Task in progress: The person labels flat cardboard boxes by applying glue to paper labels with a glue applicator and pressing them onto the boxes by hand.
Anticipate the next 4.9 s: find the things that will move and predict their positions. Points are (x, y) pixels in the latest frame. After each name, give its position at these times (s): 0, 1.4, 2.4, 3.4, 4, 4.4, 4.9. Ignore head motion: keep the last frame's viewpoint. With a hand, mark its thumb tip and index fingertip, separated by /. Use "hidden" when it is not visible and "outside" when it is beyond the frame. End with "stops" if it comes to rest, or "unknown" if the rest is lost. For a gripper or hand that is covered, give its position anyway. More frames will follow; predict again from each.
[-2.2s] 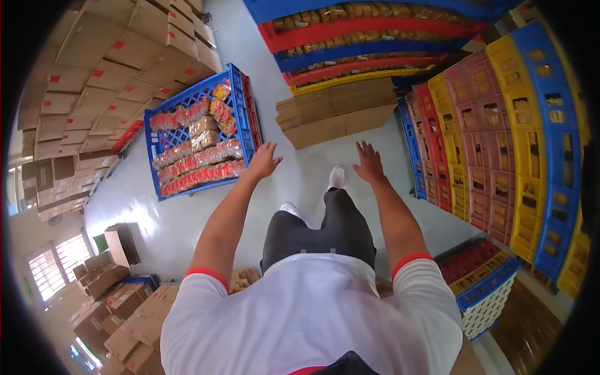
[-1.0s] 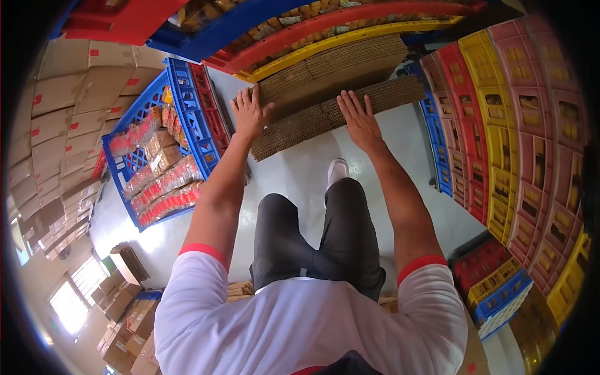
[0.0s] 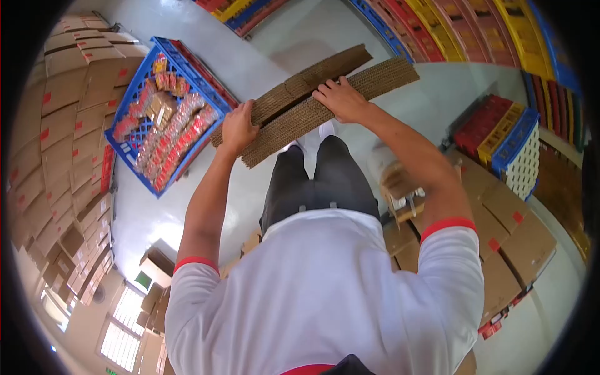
stack of flat cardboard boxes: (295, 89) (288, 172) (298, 177) (291, 164) (295, 168) (294, 177) (287, 162)
stack of flat cardboard boxes: (323, 111) (304, 180) (318, 176) (308, 172) (305, 178) (304, 183) (304, 183)
left hand: (257, 124)/(253, 102) (273, 195)/(265, 185) (291, 197)/(267, 185) (278, 200)/(258, 191) (266, 200)/(253, 196) (268, 205)/(253, 204) (267, 205)/(250, 206)
right hand: (337, 108)/(319, 96) (313, 173)/(300, 170) (317, 187)/(310, 179) (354, 125)/(359, 113) (338, 142)/(349, 129) (302, 176)/(293, 159) (300, 171)/(287, 154)

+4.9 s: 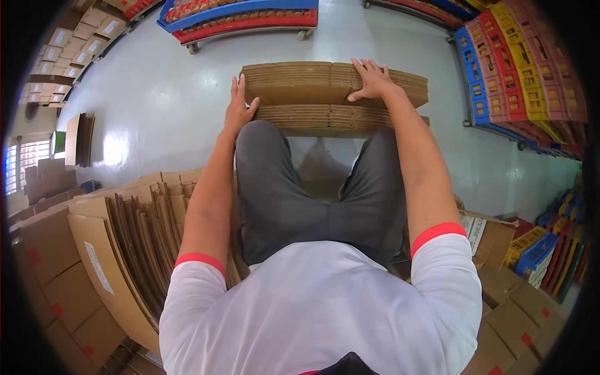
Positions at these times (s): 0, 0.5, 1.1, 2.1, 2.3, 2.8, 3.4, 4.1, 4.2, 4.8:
stack of flat cardboard boxes: (332, 82) (329, 79) (316, 148) (340, 155) (346, 152) (348, 147) (337, 145) (348, 146) (349, 147) (355, 142)
left hand: (258, 99)/(242, 73) (257, 97)/(222, 78) unknown
right hand: (347, 92)/(353, 59) (345, 87)/(347, 60) (379, 196)/(384, 163) (363, 229)/(370, 219) (376, 201)/(387, 173) (373, 208)/(384, 176) (370, 206)/(379, 173) (376, 207)/(389, 175) (376, 208)/(389, 176) (373, 204)/(385, 175)

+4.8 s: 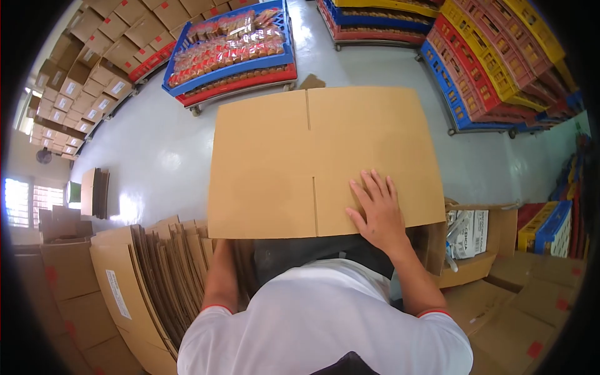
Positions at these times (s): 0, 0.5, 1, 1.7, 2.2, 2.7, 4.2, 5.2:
stack of flat cardboard boxes: (324, 161) (315, 164) (312, 162) (319, 169) (320, 172) (313, 190) (319, 194) (318, 192)
right hand: (350, 209)/(354, 182) (349, 211)/(353, 184) (346, 210)/(350, 184) (348, 215)/(352, 189) (416, 153)/(426, 148) (406, 169)/(403, 165) (443, 223)/(453, 227) (449, 226)/(454, 223)

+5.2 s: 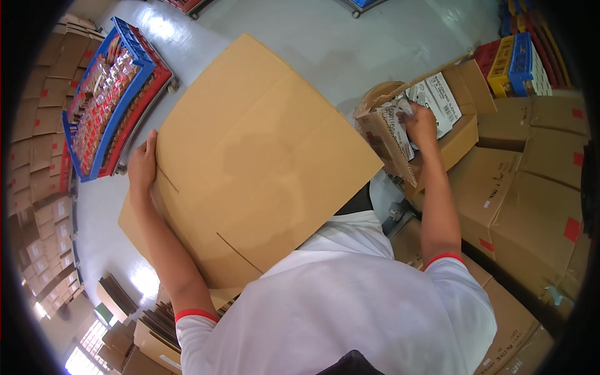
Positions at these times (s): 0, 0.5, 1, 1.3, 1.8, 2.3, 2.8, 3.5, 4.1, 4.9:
white printed paper label: (398, 120) (357, 108) (350, 134) (350, 135) (356, 142) (360, 142) (428, 128) (417, 101) (237, 160) (235, 158)
clear glue applicator tube: (406, 107) (401, 104) (371, 111) (370, 117) (376, 123) (383, 107) (446, 104) (449, 102) (272, 106) (187, 112)
left hand: (154, 131)/(151, 144) (365, 135)/(360, 96) (327, 96)/(337, 102) (328, 101)/(337, 108) (328, 106)/(338, 110) (332, 108)/(343, 108) (313, 92)/(322, 82) (341, 126)/(338, 80) (225, 202)/(235, 190) (233, 204)/(239, 191)
right hand: (400, 116)/(406, 109) (388, 103)/(363, 75) (376, 98)/(331, 62) (375, 104)/(333, 69) (371, 113)/(341, 82) (364, 112)/(357, 95) (437, 114)/(434, 107) (430, 99)/(431, 93) (303, 62)/(291, 64) (198, 94)/(191, 96)

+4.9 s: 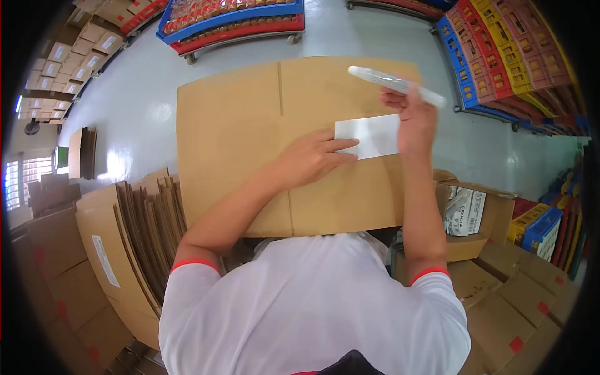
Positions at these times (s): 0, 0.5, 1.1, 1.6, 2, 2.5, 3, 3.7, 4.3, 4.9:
clear glue applicator tube: (397, 85) (381, 93) (391, 96) (428, 106) (423, 102) (413, 104) stops
left hand: (333, 164)/(349, 159) (368, 204)/(381, 166) (373, 198)/(382, 160) (373, 198)/(384, 159) unknown
right hand: (413, 85)/(394, 77) (391, 93)/(379, 87) (405, 95)/(393, 89) (429, 101)/(430, 89) (425, 98)/(422, 89) (413, 100)/(411, 92) (409, 101)/(407, 94) unknown

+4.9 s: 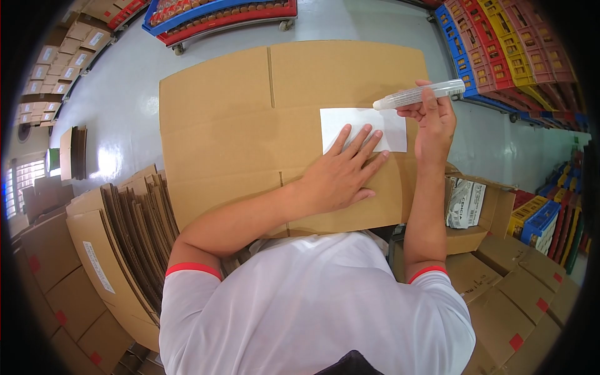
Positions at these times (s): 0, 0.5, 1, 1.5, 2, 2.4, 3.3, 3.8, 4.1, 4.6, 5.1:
clear glue applicator tube: (419, 96) (398, 101) (392, 100) (403, 100) (365, 126) (348, 132) (380, 97) (394, 95) (393, 92) (385, 99) (354, 102)
right hand: (427, 89)/(417, 81) (394, 100)/(394, 90) (388, 99)/(385, 88) (403, 95)/(398, 87) (350, 137)/(353, 122) (334, 145)/(337, 132) (365, 102)/(368, 91) (381, 96)/(385, 87) (394, 87)/(388, 80) (377, 100)/(378, 89) (339, 111)/(340, 101)

